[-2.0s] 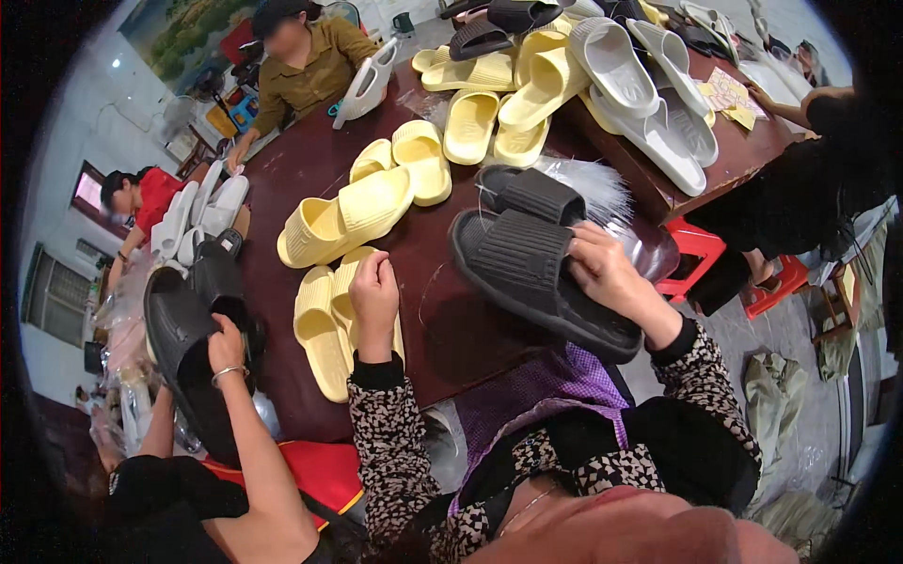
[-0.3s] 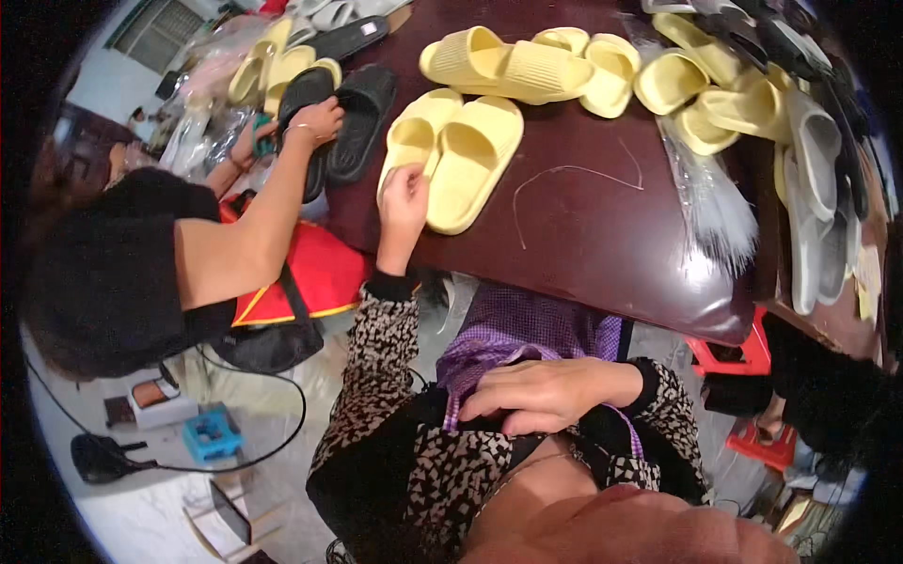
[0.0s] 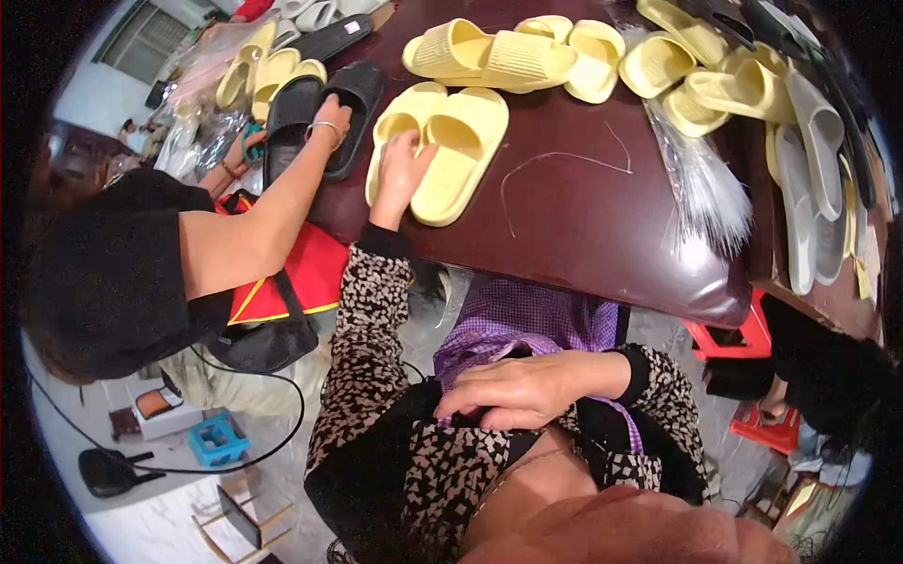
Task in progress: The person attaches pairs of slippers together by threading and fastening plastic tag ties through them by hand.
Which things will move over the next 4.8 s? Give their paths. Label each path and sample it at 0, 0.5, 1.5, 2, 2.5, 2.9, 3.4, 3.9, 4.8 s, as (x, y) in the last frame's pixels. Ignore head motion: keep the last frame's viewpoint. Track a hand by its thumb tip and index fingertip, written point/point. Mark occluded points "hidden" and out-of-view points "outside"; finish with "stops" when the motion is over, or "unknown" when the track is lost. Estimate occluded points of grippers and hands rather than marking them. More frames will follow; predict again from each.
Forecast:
pair of yellow slippers: (440, 145) (446, 127) (456, 128) (567, 154) (600, 161) stops
thin clear plastic tag tie: hidden hidden hidden hidden hidden hidden hidden (745, 257) (750, 275)
left hand: (430, 143)/(416, 135) (441, 119)/(424, 125) (450, 119)/(432, 124) (570, 136)/(548, 136) (599, 139)/(588, 139) (604, 110)/(605, 103) (598, 115)/(601, 107) (602, 121)/(605, 113) (716, 263)/(721, 257)
right hand: (484, 434)/(445, 413) (598, 160)/(598, 137) (715, 366)/(717, 363) (713, 362)/(716, 356) (724, 321)/(732, 313) (741, 244)/(750, 235) (731, 210)/(735, 199) (754, 271)/(758, 258) (772, 305)/(772, 288)

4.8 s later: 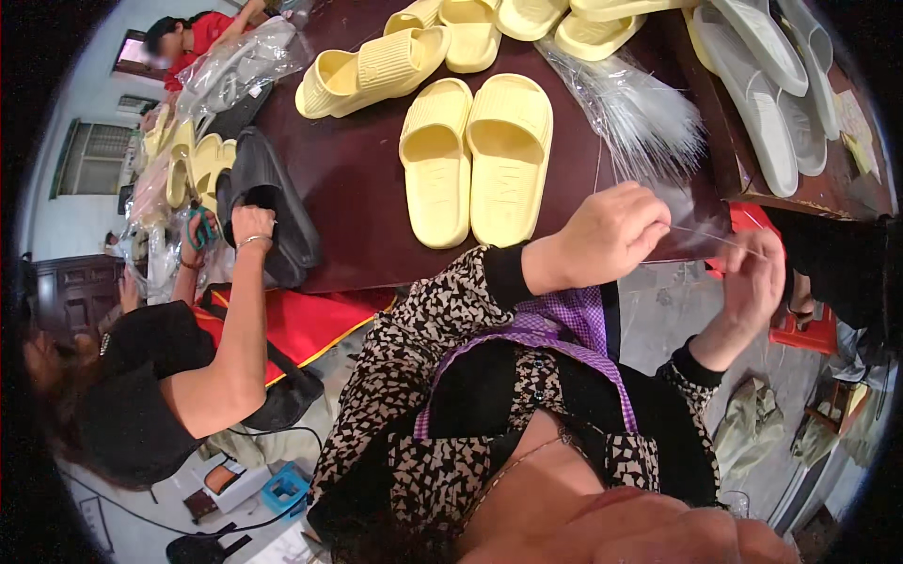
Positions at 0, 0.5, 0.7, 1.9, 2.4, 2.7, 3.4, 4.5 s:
thin clear plastic tag tie: (705, 235) (677, 221) (591, 229) (548, 243) (504, 264) (517, 250) (522, 188) (524, 125)
left hand: (655, 234)/(658, 227) (646, 231)/(652, 231) (543, 179)/(551, 180) (499, 270)/(500, 265) (462, 287)/(459, 279) (493, 274)/(491, 266) (511, 203)/(505, 203) (528, 207)/(519, 205)
right hand: (746, 261)/(741, 241) (652, 247)/(641, 229) (640, 259)/(633, 249) (682, 162)/(677, 153) (572, 206)/(565, 200) (551, 177)/(553, 172) (558, 153)/(544, 140) (529, 63)/(530, 64)

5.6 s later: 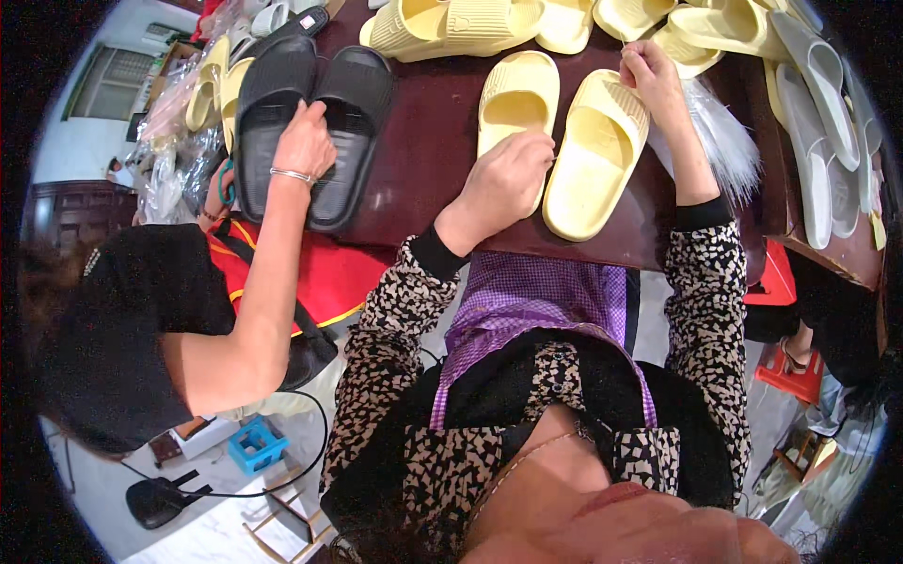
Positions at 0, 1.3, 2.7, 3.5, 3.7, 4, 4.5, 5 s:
pair of yellow slippers: (562, 144) (557, 146) (577, 185) (568, 180) (562, 186) (562, 190) stops
thin clear plastic tag tie: (578, 148) (579, 135) (581, 168) (577, 84) (574, 84) (584, 53) (571, 72) (569, 75)
left hand: (540, 161)/(544, 151) (536, 123)/(536, 119) (551, 176)/(556, 166) (573, 86)/(578, 80) (568, 84)/(572, 82) (555, 72)/(561, 72) stops
right hand: (625, 50)/(621, 54) (613, 55)/(611, 59) (561, 102)/(559, 103) (584, 71)/(581, 65) (585, 66)/(582, 62) (596, 66)/(593, 64) (586, 88)/(587, 82) (585, 91)/(585, 83)

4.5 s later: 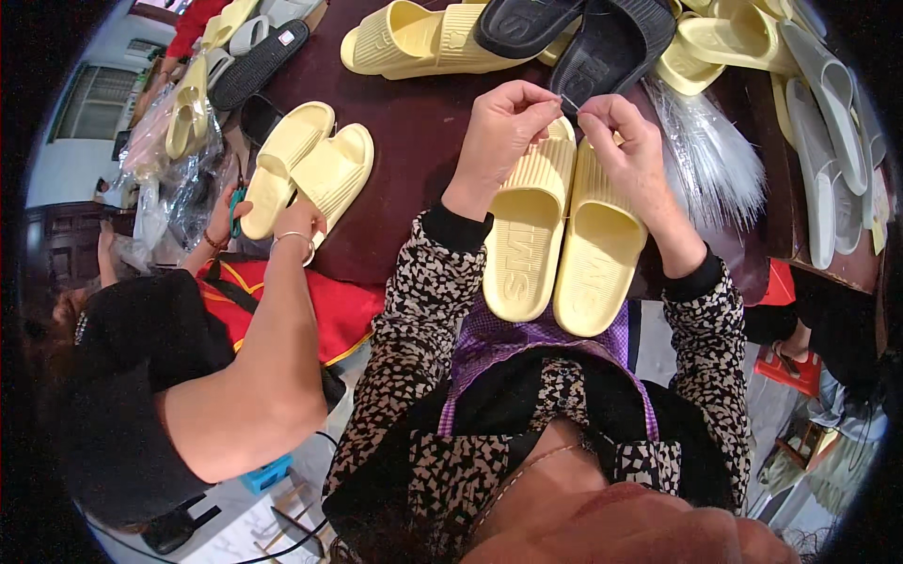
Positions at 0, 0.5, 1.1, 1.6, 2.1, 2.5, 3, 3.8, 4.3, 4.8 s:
pair of yellow slippers: (564, 226) (566, 226) (564, 224) (563, 233) (567, 219) (571, 211) (681, 160) hidden hidden hidden
pair of black slippers: (578, 37) (578, 37) (578, 37) (578, 37) (578, 37) (578, 37) (578, 37) (573, 34) (631, 48) hidden
thin clear plastic tag tie: (569, 104) (567, 107) (566, 109) (566, 123) (568, 101) (562, 101) hidden hidden hidden hidden
left hand: (554, 105)/(559, 103) (557, 105)/(557, 102) (555, 104)/(555, 103) (554, 118)/(556, 118) (556, 103)/(560, 101) (528, 85)/(535, 83) (509, 75)/(515, 72) (508, 89)/(516, 88) (517, 84)/(522, 86) (529, 100)/(538, 101)
right hand: (584, 119)/(585, 113) (583, 122)/(583, 114) (580, 124)/(581, 117) (583, 131)/(579, 124) (596, 111)/(593, 102) (592, 245)/(580, 209) (700, 158)/(699, 151) (613, 9)/outside (655, 3)/outside unknown

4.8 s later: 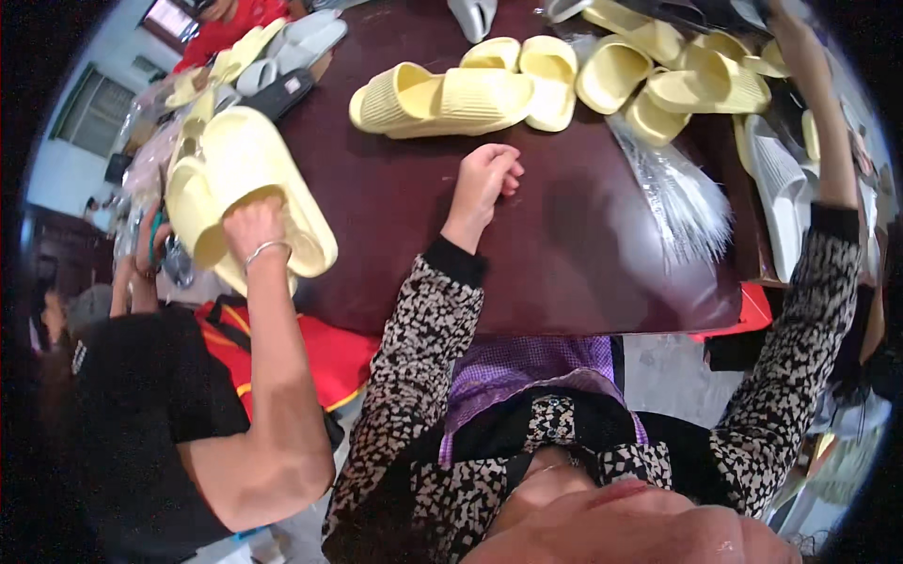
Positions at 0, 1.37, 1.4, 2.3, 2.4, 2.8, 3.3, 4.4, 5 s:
thin clear plastic tag tie: hidden hidden hidden (710, 243) (716, 252) (723, 270) (722, 268) (606, 272) (477, 151)
left hand: (510, 155)/(518, 155) (557, 207)/(568, 212) (555, 202)/(567, 206) (543, 149)/(551, 145) (577, 171)/(585, 164) (704, 266)/(713, 254) (685, 243)/(687, 239) (577, 290)/(585, 290) (469, 172)/(476, 177)
right hand: (771, 21)/outside (694, 231)/(698, 224) (693, 231)/(697, 225) (723, 253)/(724, 252) (727, 267)/(728, 265) (737, 287)/(740, 283) (757, 297)/(758, 294) (660, 218)/(658, 179) (623, 206)/(602, 172)

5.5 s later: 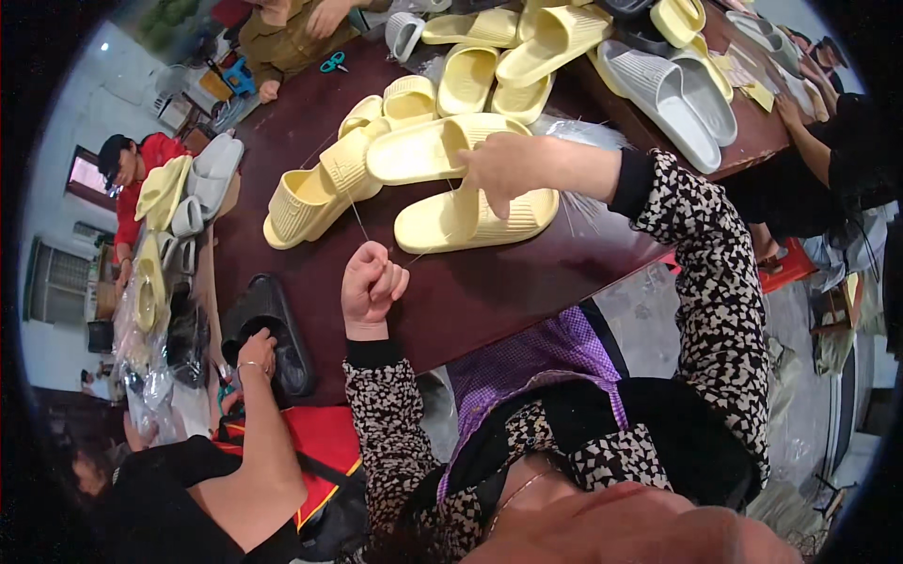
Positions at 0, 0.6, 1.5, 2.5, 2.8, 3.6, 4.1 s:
pair of yellow slippers: (463, 183) (530, 90) (655, 45) (672, 91) stops
nested pair of yellow slippers: (325, 188) (325, 188) (325, 188) (325, 188) (325, 188) (392, 203) (406, 222)
thin clear plastic tag tie: (402, 264) (358, 255) (428, 231) (479, 223) (460, 190) (512, 219) (538, 235)
left hand: (375, 256)/(384, 262) (327, 259)/(332, 260) (353, 246)/(361, 245) (472, 234)/(479, 234) (421, 221)/(420, 213) (418, 217)/(410, 199) (354, 263)/(316, 255)
right hand: (508, 211)/(484, 190) (593, 141)/(584, 97) (679, 57)/(681, 43) (483, 211)/(469, 194) (475, 177)/(461, 183) (477, 163)/(474, 177) (481, 175)/(487, 185)

